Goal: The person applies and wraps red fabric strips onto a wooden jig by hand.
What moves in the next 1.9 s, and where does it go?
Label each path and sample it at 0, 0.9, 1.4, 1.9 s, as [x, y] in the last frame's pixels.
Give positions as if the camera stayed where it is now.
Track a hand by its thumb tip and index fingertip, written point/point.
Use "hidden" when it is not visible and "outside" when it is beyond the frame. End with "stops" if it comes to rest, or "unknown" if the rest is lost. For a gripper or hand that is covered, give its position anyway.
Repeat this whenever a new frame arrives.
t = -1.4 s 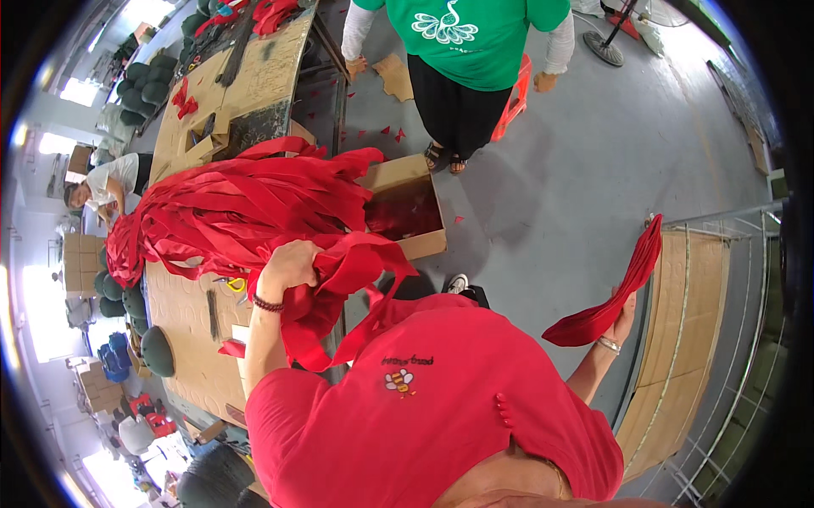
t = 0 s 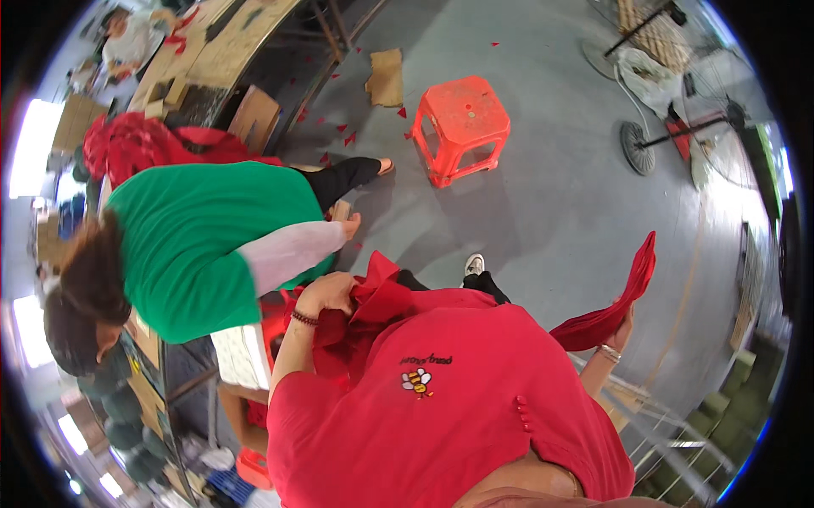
loose bunch of red fabric strips: [359, 311] [443, 370] [453, 380] [459, 373]
neat bundle of red fabric strips: [621, 310] [598, 192] [568, 182] [582, 161]
left hand: [349, 313]/[356, 298] [442, 385]/[432, 366] [460, 404]/[446, 380] [453, 386]/[444, 367]
right hand: [630, 304]/[628, 292] [601, 177]/[593, 169] [573, 168]/[563, 161] [589, 166]/[578, 159]

